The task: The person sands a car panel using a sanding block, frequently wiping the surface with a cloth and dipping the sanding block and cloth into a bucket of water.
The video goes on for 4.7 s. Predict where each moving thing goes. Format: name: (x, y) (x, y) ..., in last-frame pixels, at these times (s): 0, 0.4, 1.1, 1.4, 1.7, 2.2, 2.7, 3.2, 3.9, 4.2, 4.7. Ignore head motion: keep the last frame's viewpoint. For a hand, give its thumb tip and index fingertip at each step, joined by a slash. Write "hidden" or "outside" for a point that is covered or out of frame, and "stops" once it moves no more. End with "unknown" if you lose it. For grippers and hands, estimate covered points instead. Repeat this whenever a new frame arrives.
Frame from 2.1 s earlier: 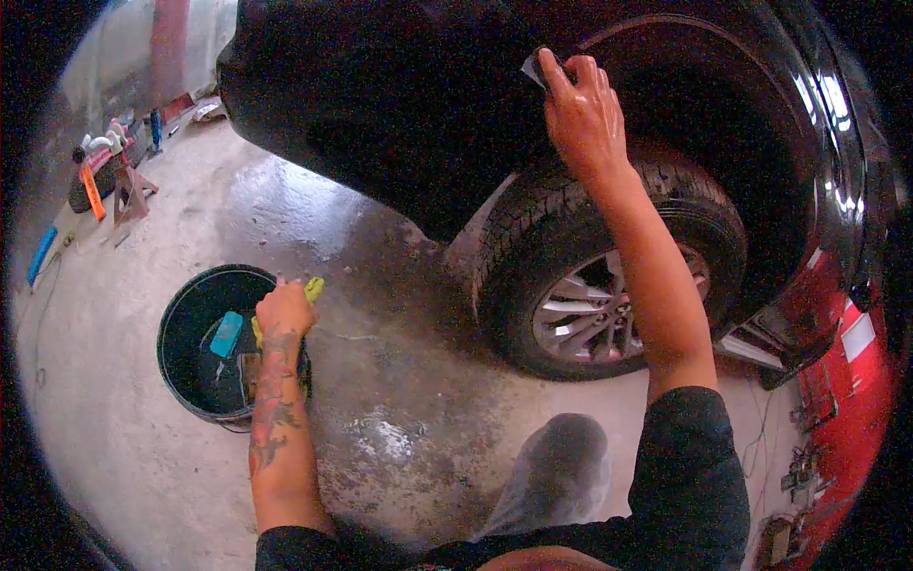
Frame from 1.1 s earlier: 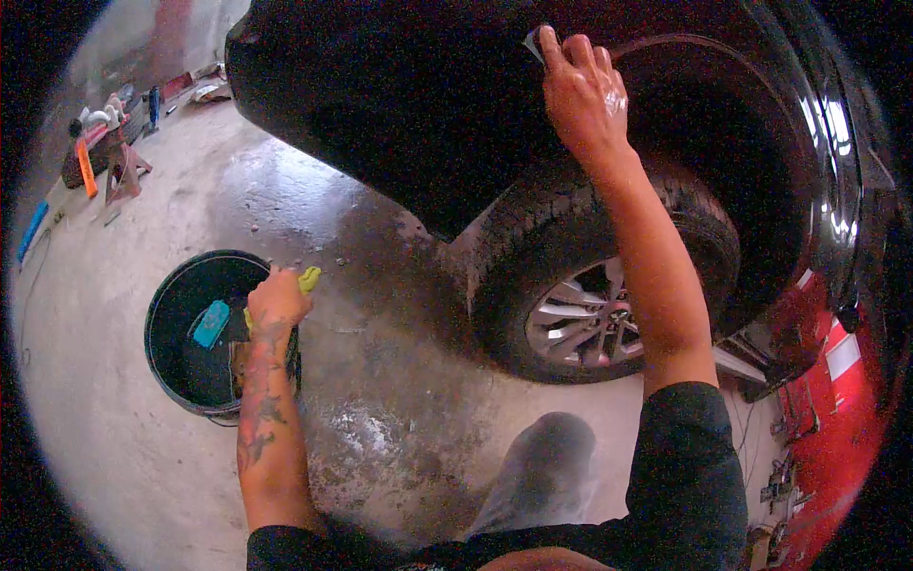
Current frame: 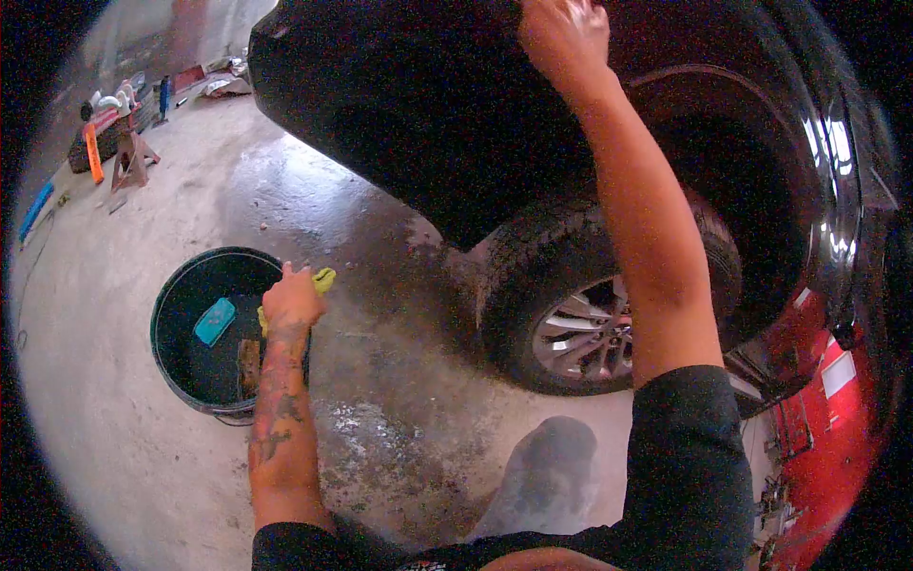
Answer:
dark gray sanding block: (536, 22) (563, 45) (461, 344) (474, 332) stops
yellow cloth: (312, 287) (306, 265) (279, 244) (271, 238) (268, 232) (275, 234) stops
left hand: (313, 294)/(306, 272) (306, 276)/(299, 251) (290, 259)/(268, 238) (284, 250)/(262, 235) (280, 246)/(259, 233) (286, 245)/(268, 230) (286, 250)/(268, 234) (287, 246)/(269, 228) (285, 250)/(266, 230) (287, 249)/(267, 226) (291, 246)/(272, 227)
right hand: (535, 4)/outside (586, 63)/(571, 28) (474, 354)/(457, 339) (483, 340)/(474, 328) (476, 337)/(468, 322) (479, 342)/(468, 326) (476, 341)/(476, 335) stops

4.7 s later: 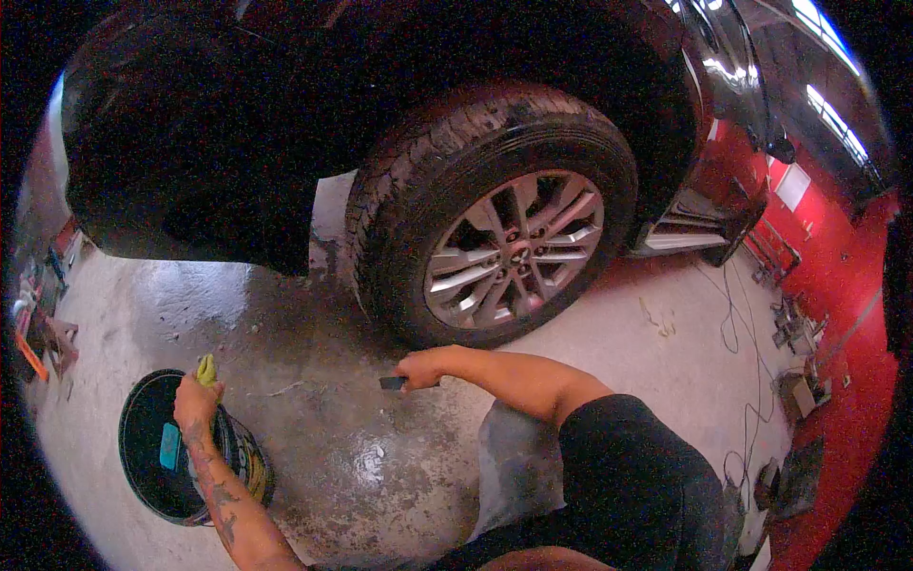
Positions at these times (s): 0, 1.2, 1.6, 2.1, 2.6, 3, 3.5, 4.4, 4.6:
dark gray sanding block: (392, 383) (396, 376) (391, 366) (399, 365) (400, 364) (396, 372) (424, 365) (425, 373) (425, 374)
yellow cloth: (205, 373) (205, 368) (205, 368) (206, 367) (222, 344) (386, 324) (383, 332) (379, 347) (380, 347)
left hand: (220, 384)/(198, 372) (217, 380)/(197, 369) (215, 377)/(193, 366) (216, 375)/(195, 364) (230, 357)/(213, 339) (395, 326)/(376, 298) (336, 82)/(331, 62) (335, 62)/(326, 64) (330, 63)/(323, 62)
right hand: (405, 389)/(402, 383) (410, 387)/(393, 377) (403, 376)/(376, 356) (403, 378)/(385, 353) (389, 370)/(361, 330) (367, 351)/(348, 346) (389, 329)/(365, 335) (386, 351)/(364, 347) (387, 353)/(364, 340)

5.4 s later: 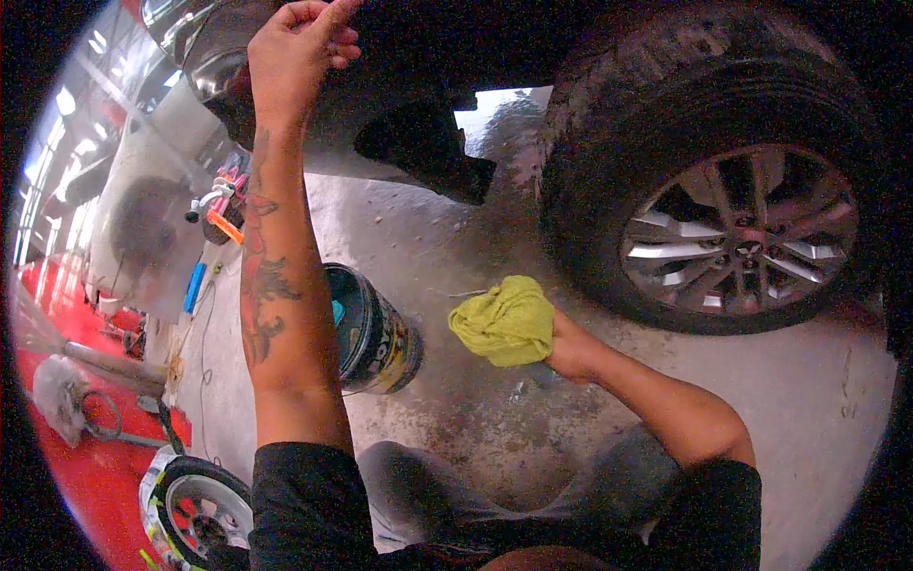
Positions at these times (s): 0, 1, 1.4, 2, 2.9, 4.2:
dark gray sanding block: (542, 374) (535, 369) (529, 364) (528, 370) hidden (383, 345)
yellow cloth: (504, 321) (499, 318) (494, 318) (491, 323) (498, 311) (390, 364)
left hand: outside/(333, 16) outside/(337, 12) outside/(336, 11) outside/(345, 13) (437, 187)/(429, 179) (387, 370)/(395, 359)
right hand: (503, 334)/(489, 301) (499, 331)/(483, 305) (494, 333)/(478, 311) (492, 338)/(473, 321) (498, 327)/(482, 307) (385, 378)/(392, 344)

